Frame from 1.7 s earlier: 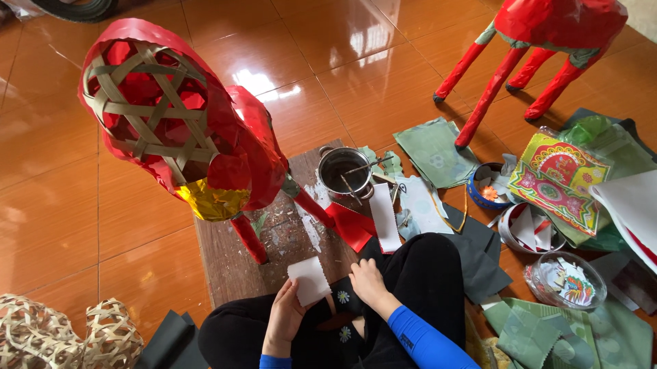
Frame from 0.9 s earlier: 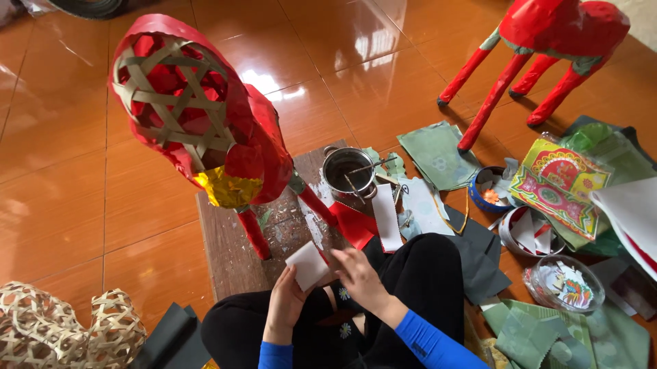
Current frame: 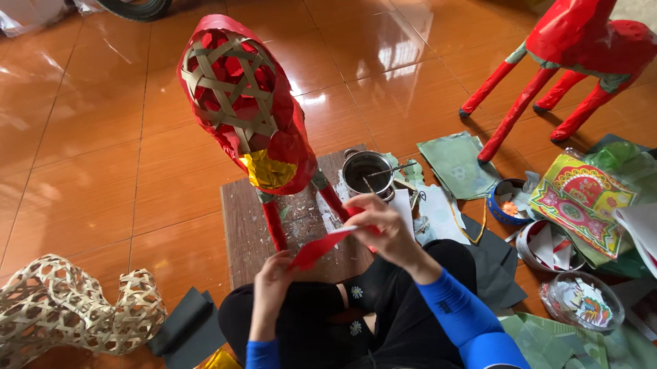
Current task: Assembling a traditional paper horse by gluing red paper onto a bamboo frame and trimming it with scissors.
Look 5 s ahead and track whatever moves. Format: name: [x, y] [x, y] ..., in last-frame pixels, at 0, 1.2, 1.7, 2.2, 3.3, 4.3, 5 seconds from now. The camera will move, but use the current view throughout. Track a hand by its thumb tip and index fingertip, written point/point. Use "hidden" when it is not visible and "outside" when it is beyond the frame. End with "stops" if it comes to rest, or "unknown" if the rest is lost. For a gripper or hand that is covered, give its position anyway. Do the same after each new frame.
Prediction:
red paper strip with white back: [320, 247] [184, 32] [215, 47] [209, 44] [223, 50] [227, 60] [219, 64]
left hand: [297, 271]/[293, 263] [62, 26]/[86, 61] [145, 79]/[158, 103] [177, 82]/[191, 99] [138, 81]/[160, 96] [197, 98]/[204, 97] [198, 140]/[197, 118]
right hand: [348, 233]/[344, 230] outside/[290, 1] [290, 22]/[302, 53] [270, 54]/[274, 78] [301, 33]/[283, 31] [283, 73]/[269, 58] [287, 82]/[269, 61]

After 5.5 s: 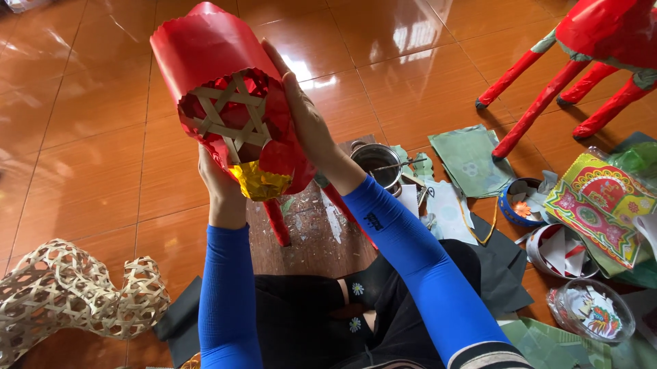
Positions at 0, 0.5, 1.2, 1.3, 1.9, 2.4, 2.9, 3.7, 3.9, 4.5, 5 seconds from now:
red paper horse with exposed bamboo head: [253, 128] [250, 127] [274, 113] stops
red paper strip with white back: [205, 53] [210, 54] [239, 40] stops
red paper strip with white back: [409, 199] [409, 199] [409, 199] [409, 199] [419, 198] [422, 206] [428, 205] [361, 241] [341, 233] [326, 238] [337, 231]
thin wooden glue brush: [383, 184] [383, 184] [383, 184] [383, 184] [383, 184] [383, 184] [383, 184] [383, 184] [383, 184] [393, 179] [385, 200]
left hand: [201, 140]/[216, 125] [211, 135]/[223, 121] [303, 273]/[315, 266] [306, 270]/[316, 264] [318, 273]/[326, 265] [322, 272]/[328, 265] [323, 270]/[329, 263] [342, 273]/[350, 263] [326, 272]/[330, 266] [331, 265]/[332, 254] [333, 269]/[328, 250]
right hand: [286, 75]/[264, 43] [293, 86]/[278, 69] [369, 249]/[371, 241] [372, 249]/[374, 239] [416, 233]/[424, 225] [424, 224]/[425, 222] [423, 222]/[426, 224] [362, 267]/[361, 266] [381, 220]/[381, 219] [407, 202]/[409, 198] [398, 220]/[393, 220]

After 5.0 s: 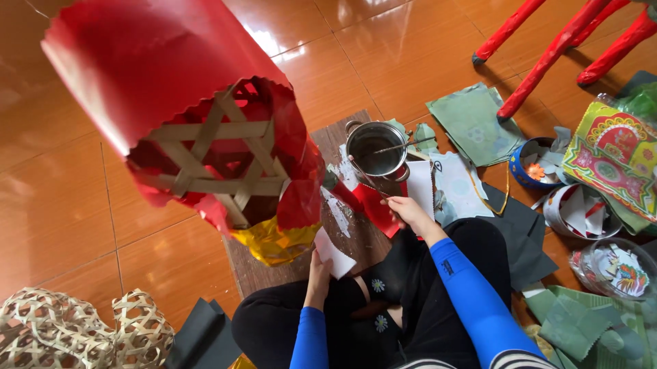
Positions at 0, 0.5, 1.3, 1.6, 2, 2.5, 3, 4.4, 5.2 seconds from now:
red paper strip with white back: [334, 253] [336, 258] [319, 231] [310, 224] [314, 223] [322, 229] [330, 245] [328, 268] [314, 290]
thin wooden glue brush: [376, 188] [391, 238] [321, 218] [347, 262] [368, 265] [314, 218] hidden [382, 173] [382, 173]
left hand: [331, 261]/[322, 241] [327, 246]/[327, 241] [327, 248]/[328, 248] [317, 241]/[320, 244] [319, 237]/[321, 241] [327, 241]/[329, 243] [328, 240]/[332, 242] [314, 263]/[325, 254] [276, 301]/[271, 294]
right hand: [390, 200]/[385, 200] [400, 238]/[393, 238] [342, 231]/[335, 227] [376, 274]/[369, 267] [386, 279]/[381, 275] [345, 226]/[335, 218] [335, 221]/[326, 221] [350, 263]/[335, 255] [374, 252]/[371, 249]

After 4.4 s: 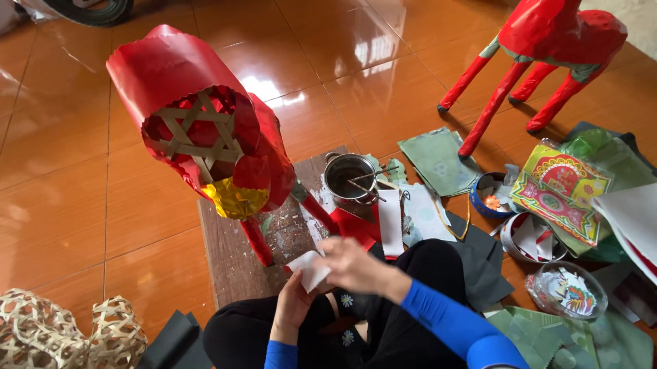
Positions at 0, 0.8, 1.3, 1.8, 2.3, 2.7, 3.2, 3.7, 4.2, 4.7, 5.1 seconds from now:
red paper horse with exposed bamboo head: [221, 144] [221, 144] [221, 144] [221, 144] [221, 144] [226, 164] [215, 169] [219, 161] [225, 164] [242, 176] [230, 186]
red paper strip with white back: [309, 270] [282, 283] [76, 187] [130, 152] [166, 137] [167, 142] [157, 148] [185, 127] [194, 127] [207, 147] [203, 160]
left hand: [299, 271]/[310, 264] [257, 294]/[253, 285] outside/[26, 204] [28, 141]/[82, 176] [103, 116]/[148, 117] [108, 121]/[146, 136] [128, 128]/[158, 134] [205, 173]/[224, 169] [214, 152]/[233, 140] [202, 156]/[217, 137] [193, 169]/[206, 152]
right hand: [330, 267]/[316, 258] [345, 240]/[341, 236] [284, 69]/[291, 93] [246, 66]/[228, 64] [241, 68]/[241, 88] [239, 76]/[231, 94] [239, 97]/[239, 105] [247, 97]/[243, 56] [268, 114]/[238, 69] [274, 141]/[278, 115] [276, 140]/[271, 114]

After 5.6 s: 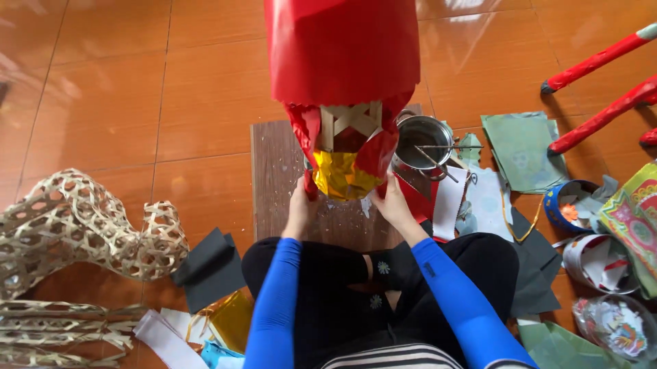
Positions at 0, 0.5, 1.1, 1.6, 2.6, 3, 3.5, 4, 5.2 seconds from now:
red paper horse with exposed bamboo head: [347, 113] [322, 87] [335, 86] stops
red paper strip with white back: [449, 202] [449, 202] [455, 184] [460, 195] [347, 219] [367, 227] [370, 229] [381, 233] [386, 231]
left hand: [325, 195]/[313, 174] [325, 179]/[318, 180] [359, 245]/[358, 237] [360, 243]/[357, 240] [340, 223]/[343, 224] [352, 236]/[353, 228] [353, 239]/[353, 230] [362, 241]/[362, 226] [359, 233]/[360, 227]
right hand: [368, 193]/[379, 164] [374, 179]/[384, 151] [436, 200]/[453, 192] [457, 203]/[462, 193] [394, 241]/[397, 239] [400, 251]/[405, 248] [400, 252]/[401, 252] [393, 256]/[395, 251] [401, 254]/[409, 255]

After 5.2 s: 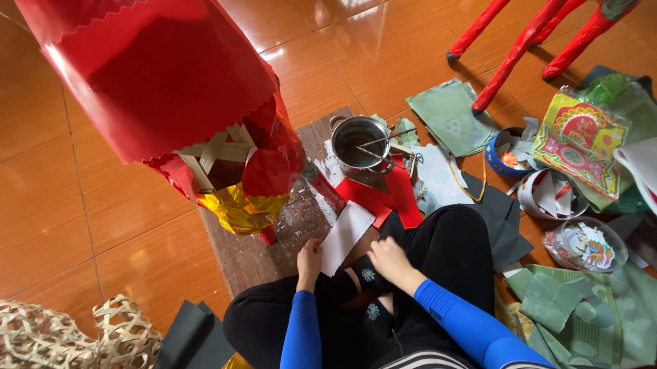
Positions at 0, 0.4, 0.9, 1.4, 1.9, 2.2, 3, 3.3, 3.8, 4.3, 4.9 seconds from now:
red paper strip with white back: [344, 238] [346, 237] [345, 236] [343, 236] [343, 235] [336, 228] [323, 255] [313, 248] [299, 228] [310, 251] hidden
thin wooden glue brush: [380, 157] [380, 157] [380, 157] [380, 157] [370, 148] [349, 155] [328, 233] [316, 239] [295, 248] [317, 242] hidden
left hand: [322, 248]/[321, 241] [324, 247]/[321, 243] [323, 247]/[320, 243] [326, 250]/[318, 243] [319, 246]/[317, 245] [311, 238]/[307, 238] [302, 234]/[292, 230] [302, 235]/[294, 233] [296, 236]/[302, 237] stops
right hand: [368, 253]/[376, 251] [364, 257]/[372, 257] [370, 255]/[376, 252] [362, 210]/[364, 209] [382, 165]/[378, 159] [369, 185]/[368, 176] [363, 239]/[356, 233] [333, 238]/[327, 229] [352, 267]/[338, 259] [363, 255]/[352, 247] [326, 223]/[321, 222]

